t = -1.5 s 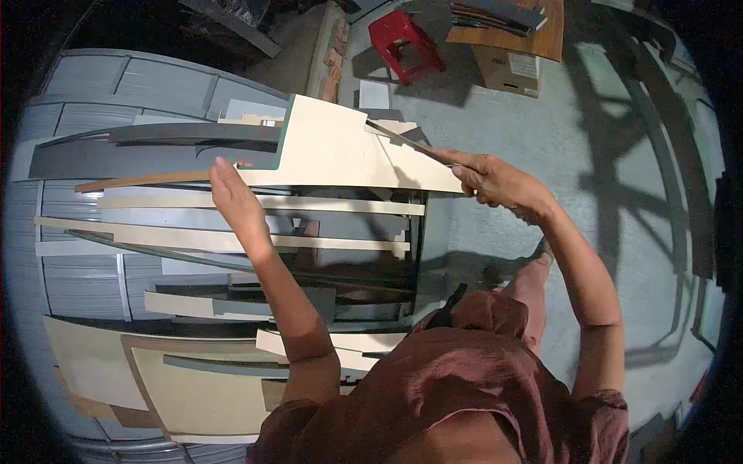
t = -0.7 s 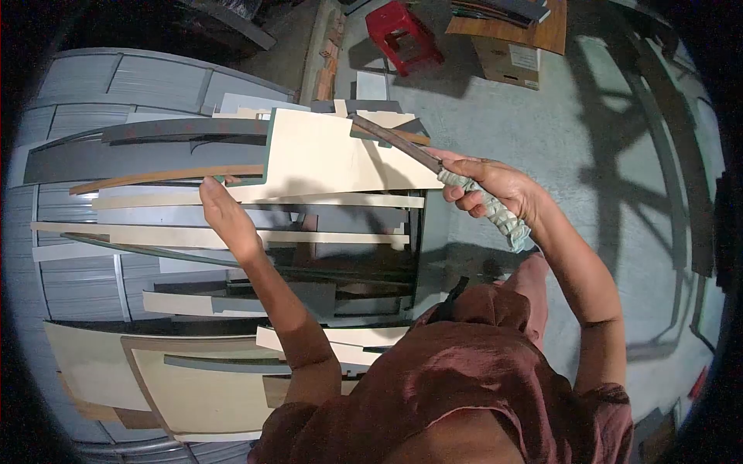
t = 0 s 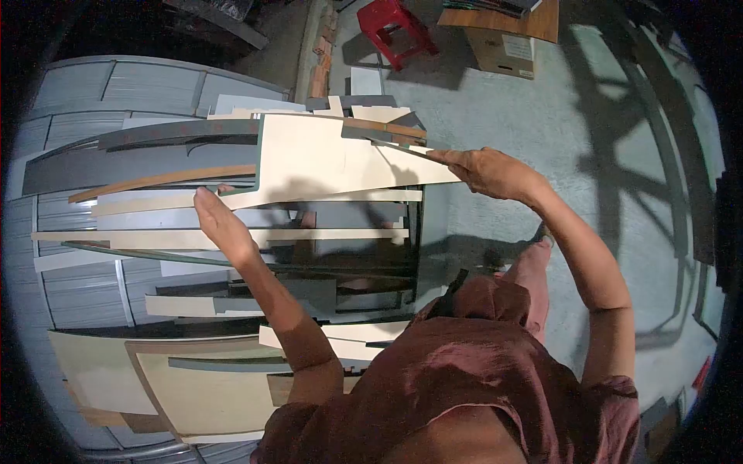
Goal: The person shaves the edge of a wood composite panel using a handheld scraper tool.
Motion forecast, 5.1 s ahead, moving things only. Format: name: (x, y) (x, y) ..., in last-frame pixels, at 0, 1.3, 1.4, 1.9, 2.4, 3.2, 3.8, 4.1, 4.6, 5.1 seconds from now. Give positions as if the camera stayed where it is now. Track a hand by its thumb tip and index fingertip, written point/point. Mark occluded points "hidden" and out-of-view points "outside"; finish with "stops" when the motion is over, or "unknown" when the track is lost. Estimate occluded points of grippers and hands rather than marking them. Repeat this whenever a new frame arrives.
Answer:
cream notched wood panel with green edges: (337, 160) (350, 170) (350, 169) (353, 175) stops
metal scraper with cloth-wrapped handle: (432, 157) (433, 177) (435, 176) (442, 175) (455, 179) (453, 190) (465, 173) (459, 184) (476, 185) (483, 195)
left hand: (199, 190)/(221, 189) (203, 198)/(227, 196) (206, 196)/(227, 196) (202, 202)/(228, 201) (201, 208)/(227, 205) (203, 216)/(228, 213) (201, 217)/(224, 210) stops
right hand: (450, 166)/(426, 148) (461, 195)/(441, 171) (469, 196)/(443, 170) (479, 194)/(451, 168) (472, 193)/(460, 173) (467, 202)/(452, 180) (489, 197)/(473, 169) (475, 203)/(465, 182) (487, 200)/(478, 183) (489, 194)/(478, 186)

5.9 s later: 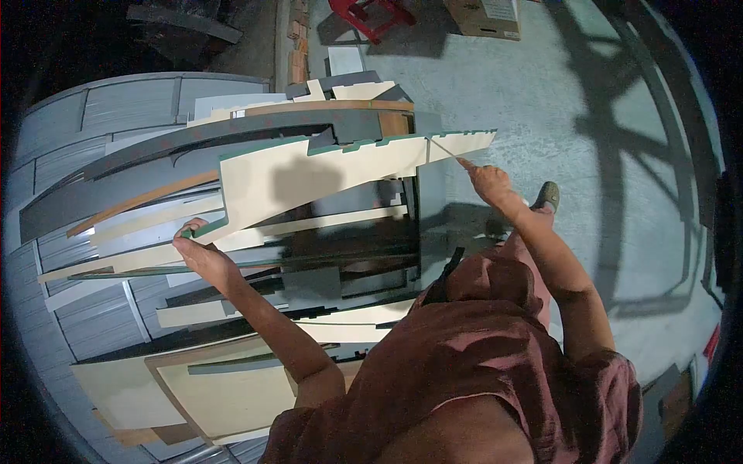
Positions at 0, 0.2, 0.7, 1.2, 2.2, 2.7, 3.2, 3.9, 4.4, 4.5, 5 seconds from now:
cream notched wood panel with green edges: (317, 175) (317, 173) (316, 172) (317, 173) (314, 168) (316, 104) (317, 98) (330, 126) (324, 133) (327, 130) (316, 147)
metal scraper with cloth-wrapped handle: (459, 159) (463, 157) (463, 156) (473, 165) (475, 153) (473, 133) (477, 115) (483, 121) (482, 131) (483, 125) (490, 121)
left hand: (175, 244)/(195, 224) (175, 240)/(196, 222) (174, 238)/(195, 217) (175, 242)/(194, 219) (175, 227)/(197, 210) (171, 122)/(190, 120) (172, 94)/(191, 91) (169, 101)/(186, 98) (168, 105)/(184, 104) (173, 99)/(189, 99) (150, 127)/(161, 121)
right hand: (479, 175)/(462, 153) (485, 175)/(463, 149) (474, 168)/(464, 151) (478, 166)/(470, 158) (484, 171)/(475, 146) (485, 149)/(476, 131) (487, 128)/(481, 115) (488, 130)/(482, 126) (484, 137)/(480, 133) (483, 137)/(481, 125) (496, 144)/(492, 123)

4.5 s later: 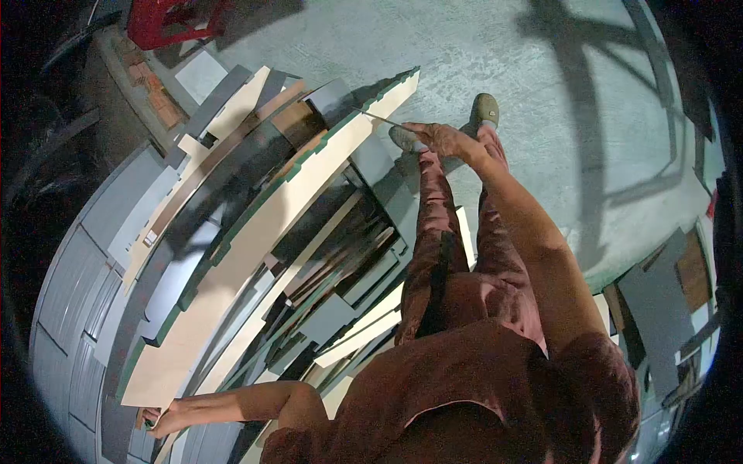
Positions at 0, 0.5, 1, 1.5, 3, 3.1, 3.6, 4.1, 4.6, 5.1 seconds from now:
cream notched wood panel with green edges: (232, 273) (236, 272) (240, 271) (243, 271) (257, 244) (262, 241) (271, 231) (273, 234) (275, 233) (278, 232)
metal scraper with cloth-wrapped handle: (406, 128) (413, 114) (413, 125) (411, 120) (414, 104) (412, 102) (418, 96) (417, 94) (419, 92) (423, 90)
left hand: (145, 431)/(146, 416) (151, 435)/(141, 413) (152, 432)/(156, 419) (152, 423)/(160, 417) (158, 406)/(156, 389) (158, 401)/(156, 382) (168, 382)/(168, 370) (168, 384)/(176, 373) (170, 381)/(178, 373) (169, 378)/(178, 371)
right hand: (414, 150)/(403, 126) (436, 144)/(417, 116) (436, 153)/(415, 120) (421, 131)/(412, 116) (431, 113)/(418, 100) (429, 111)/(415, 100) (428, 102)/(421, 94) (430, 99)/(416, 89) (433, 101)/(422, 88) (434, 95)/(423, 85)

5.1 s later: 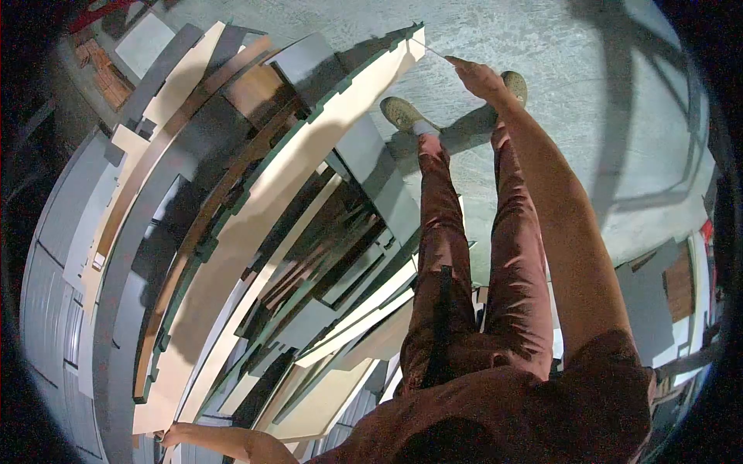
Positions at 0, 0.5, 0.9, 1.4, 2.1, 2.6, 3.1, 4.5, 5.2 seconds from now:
cream notched wood panel with green edges: (238, 244) (242, 242) (247, 243) (255, 244) (208, 336) outside hidden hidden hidden
metal scraper with cloth-wrapped handle: (447, 58) (446, 53) (451, 37) (449, 39) (595, 177) (634, 256) (652, 211) hidden hidden
left hand: (154, 440)/(159, 433) (155, 437)/(154, 426) (161, 439)/(157, 425) (166, 437)/(166, 427) outside unknown
right hand: (462, 68)/(447, 51) (460, 61)/(445, 47) (469, 53)/(451, 38) (463, 48)/(447, 37) (599, 200)/(597, 177) (628, 278)/(634, 252) (649, 235)/(653, 206) unknown

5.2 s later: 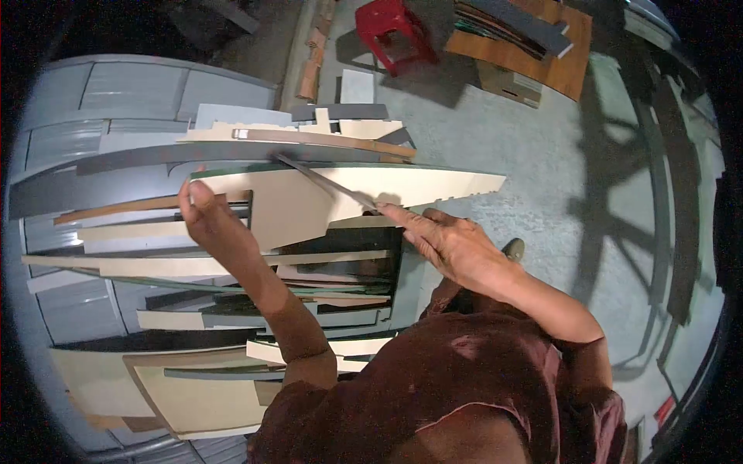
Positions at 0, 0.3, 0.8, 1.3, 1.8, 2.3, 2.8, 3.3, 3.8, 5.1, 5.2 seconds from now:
cream notched wood panel with green edges: (331, 195) (348, 182) (348, 180) (370, 214) (331, 164) (300, 148) (319, 142) (322, 142) (319, 140) (319, 132) (321, 128)
metal scraper with cloth-wrapped handle: (374, 205) (480, 196) (481, 181) (514, 187) (511, 238) (437, 190) (371, 195) (401, 207) (422, 215) (439, 210) (443, 211)
left hand: (190, 183)/(201, 173) (192, 170)/(204, 156) (190, 160)/(195, 153) (235, 163)/(234, 163) (213, 155)/(203, 155) (187, 121)/(207, 107) (177, 113)/(202, 87) (176, 117)/(198, 86) (174, 114)/(198, 86) (180, 107)/(208, 84) (182, 102)/(209, 82)
right hand: (418, 236)/(392, 206) (492, 217)/(485, 194) (494, 198)/(487, 181) (513, 190)/(516, 192) (501, 245)/(505, 237) (432, 210)/(437, 189) (373, 221)/(379, 198) (400, 218)/(413, 201) (418, 222)/(431, 215) (435, 227)/(441, 211) (439, 227)/(445, 212)

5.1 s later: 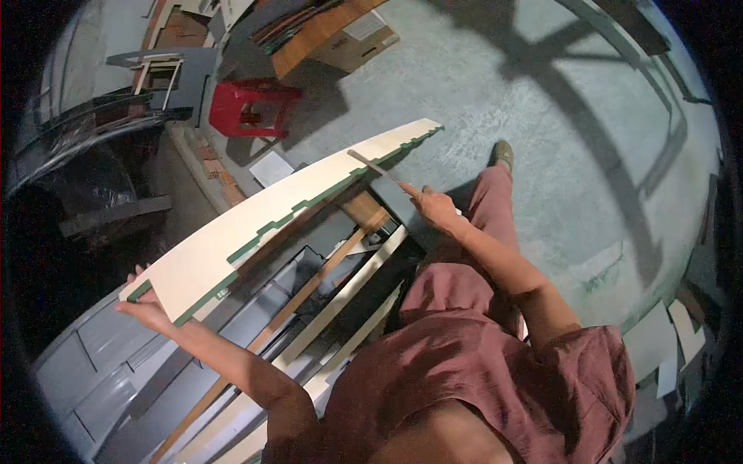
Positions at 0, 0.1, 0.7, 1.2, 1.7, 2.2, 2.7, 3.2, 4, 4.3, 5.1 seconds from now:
cream notched wood panel with green edges: (238, 230) (239, 226) (285, 223) (314, 225) (278, 225) (216, 231) (217, 264) (221, 284) (238, 277) (243, 275) (252, 275)
metal scraper with cloth-wrapped handle: (402, 184) (408, 183) (428, 140) (444, 125) (490, 129) (447, 153) (244, 283) (238, 317) (316, 272) (310, 286) (316, 296)
left hand: (120, 309)/(128, 275) (120, 304)/(128, 272) (121, 291)/(129, 282) (133, 269)/(137, 272) (138, 294)/(136, 295) (148, 295)/(152, 291) (162, 328)/(165, 323) (164, 353)/(184, 350) (167, 359)/(188, 353) (169, 361)/(191, 355) (174, 362)/(195, 356)
right hand: (414, 201)/(404, 184) (419, 198)/(409, 181) (442, 152)/(429, 138) (457, 133)/(446, 125) (495, 137)/(492, 130) (455, 175)/(449, 153) (294, 303)/(251, 280) (294, 340)/(242, 321) (350, 293)/(324, 260) (335, 295)/(322, 273) (348, 321)/(324, 286)

